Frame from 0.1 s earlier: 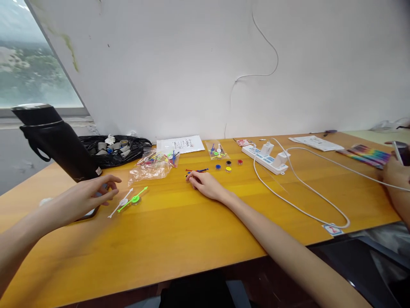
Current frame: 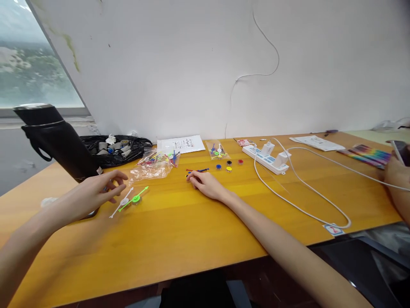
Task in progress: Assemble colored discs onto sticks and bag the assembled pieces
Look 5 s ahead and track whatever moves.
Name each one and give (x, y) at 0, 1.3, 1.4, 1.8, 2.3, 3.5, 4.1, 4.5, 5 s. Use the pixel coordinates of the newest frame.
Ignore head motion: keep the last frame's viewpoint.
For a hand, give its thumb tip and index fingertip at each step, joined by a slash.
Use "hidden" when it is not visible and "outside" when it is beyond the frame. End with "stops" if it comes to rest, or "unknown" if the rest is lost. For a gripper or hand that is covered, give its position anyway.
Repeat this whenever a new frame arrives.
blue disc: (218, 167) (205, 166) (196, 170) (182, 182) (184, 181) (183, 182) (179, 178) (176, 174) (176, 174)
blue stick: (201, 171) (201, 171) (201, 171) (201, 171) (201, 171) (201, 165) (188, 160) (176, 172) (175, 172)
left hand: (127, 187)/(126, 183) (187, 189)/(185, 187) (187, 187)/(187, 180) (188, 183)/(190, 179) (189, 184)/(190, 182) (188, 184)/(189, 182) (185, 180)/(186, 177) (181, 175)/(185, 171) (183, 178)/(185, 168)
right hand: (191, 179)/(188, 182) (206, 169)/(203, 165) (199, 173)/(196, 168) (190, 183)/(184, 180) (210, 169)/(207, 170) (212, 167)/(211, 167) (201, 168)/(204, 167) (193, 179)/(192, 175) (191, 178)/(189, 176)

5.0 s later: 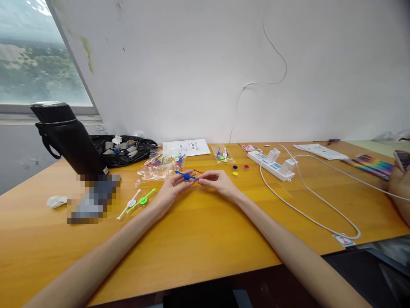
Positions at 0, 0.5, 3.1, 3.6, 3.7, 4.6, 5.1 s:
blue disc: (186, 177) (189, 177) (128, 196) stops
blue stick: (186, 175) (188, 176) (127, 196) stops
yellow disc: (235, 174) (235, 174) (235, 174) (233, 170) (233, 170) (212, 175) (194, 188)
right hand: (200, 182)/(198, 179) (199, 182)/(198, 180) (198, 188)/(194, 189) (228, 169)/(223, 169) (234, 170)/(231, 170) (215, 179)/(209, 175) (198, 191)/(191, 184)

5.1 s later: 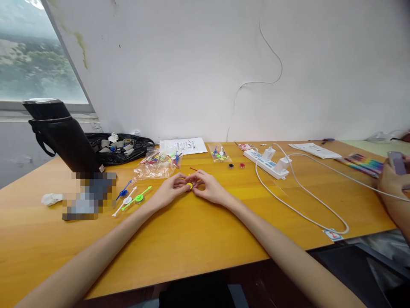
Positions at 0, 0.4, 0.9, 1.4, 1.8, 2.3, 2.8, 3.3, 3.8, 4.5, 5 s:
yellow disc: (190, 186) (186, 181) (185, 180) (186, 179) (185, 178) (184, 178) (184, 178) (189, 176) (190, 176) (189, 178) hidden
yellow stick: (200, 178) (200, 178) (200, 178) (200, 178) (200, 180) (207, 181) (202, 168) (190, 173) (190, 175) (185, 179) (184, 179)
left hand: (192, 186)/(192, 182) (190, 182)/(188, 176) (190, 181)/(189, 176) (189, 180)/(188, 177) (188, 179)/(187, 177) (188, 179)/(187, 176) (187, 176)/(187, 174) (192, 182)/(193, 173) (192, 181)/(194, 172) stops
right hand: (194, 189)/(187, 182) (206, 177)/(205, 177) (205, 178)/(205, 179) (206, 176)/(206, 178) (209, 178)/(210, 179) (211, 178)/(213, 179) (206, 170)/(208, 171) (197, 177)/(197, 177) (194, 180)/(193, 181) (193, 180)/(195, 170) (191, 182)/(186, 178)

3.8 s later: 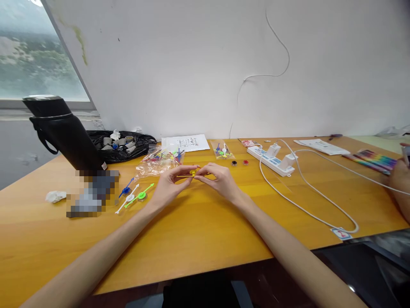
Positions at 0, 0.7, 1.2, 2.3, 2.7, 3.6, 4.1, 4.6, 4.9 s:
yellow disc: (193, 173) (192, 175) hidden (197, 172) (196, 176) (151, 170) (142, 175) (131, 179) (123, 183)
yellow stick: (193, 172) (188, 176) (187, 176) (198, 171) (197, 175) (151, 169) (142, 174) (131, 179) (122, 183)
left hand: (195, 179)/(197, 169) (196, 179)/(198, 170) (195, 178)/(199, 172) (195, 179)/(191, 178) (197, 183)/(194, 179) (156, 172)/(150, 171) (134, 181)/(119, 184) (143, 173)/(133, 172) (191, 180)/(179, 187)
right hand: (197, 178)/(196, 179) (196, 177)/(198, 167) (194, 180)/(189, 175) (206, 162)/(205, 171) (204, 165)/(205, 175) (200, 169)/(197, 177) (201, 171)/(199, 177) (208, 167)/(205, 173) (231, 165)/(227, 161)

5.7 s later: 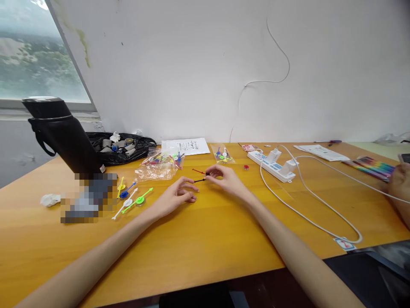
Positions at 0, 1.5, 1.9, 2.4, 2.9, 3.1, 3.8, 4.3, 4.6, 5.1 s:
black disc: (207, 174) (184, 180) (186, 181) (187, 181) (188, 181) stops
black stick: (200, 180) (202, 171) (197, 175) (195, 169) (200, 171) (193, 173) (187, 180) stops
left hand: (194, 193)/(194, 185) (189, 180)/(191, 178) (191, 184)/(193, 179) (192, 184)/(195, 178) (193, 184)/(195, 178) (192, 184)/(195, 178) (192, 185)/(194, 175) (194, 186)/(197, 173) (193, 185)/(196, 172) (193, 185)/(195, 170)
right hand: (207, 178)/(206, 174) (203, 171)/(203, 173) (198, 181)/(200, 177) (197, 177)/(195, 182) (203, 172)/(203, 183) (199, 176)/(199, 186) (193, 184)/(195, 194) (195, 184)/(196, 189) stops

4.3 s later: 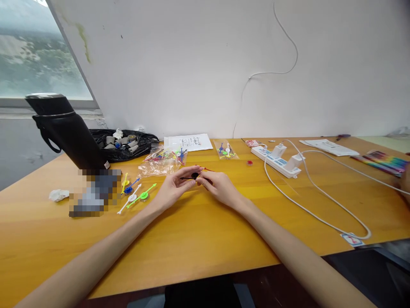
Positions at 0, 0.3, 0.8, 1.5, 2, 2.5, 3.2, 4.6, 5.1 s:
black disc: (195, 175) (195, 175) (194, 176) (196, 177) (198, 179) (196, 178) (188, 174) (118, 212) (118, 212)
black stick: (193, 175) (193, 176) (193, 176) (192, 177) (193, 179) (191, 176) (187, 175) (115, 214) (115, 214)
left hand: (198, 182)/(201, 169) (197, 181)/(200, 168) (197, 180)/(198, 165) (198, 181)/(203, 172) (199, 182)/(205, 173) (197, 179)/(202, 172) (193, 170)/(196, 172) (131, 171)/(125, 175) (195, 188)/(188, 195)
right hand: (198, 180)/(200, 185) (199, 179)/(199, 183) (198, 180)/(199, 185) (196, 182)/(191, 173) (196, 185)/(193, 179) (196, 183)/(192, 177) (196, 181)/(193, 179) (196, 186)/(193, 186) (243, 161)/(239, 159)

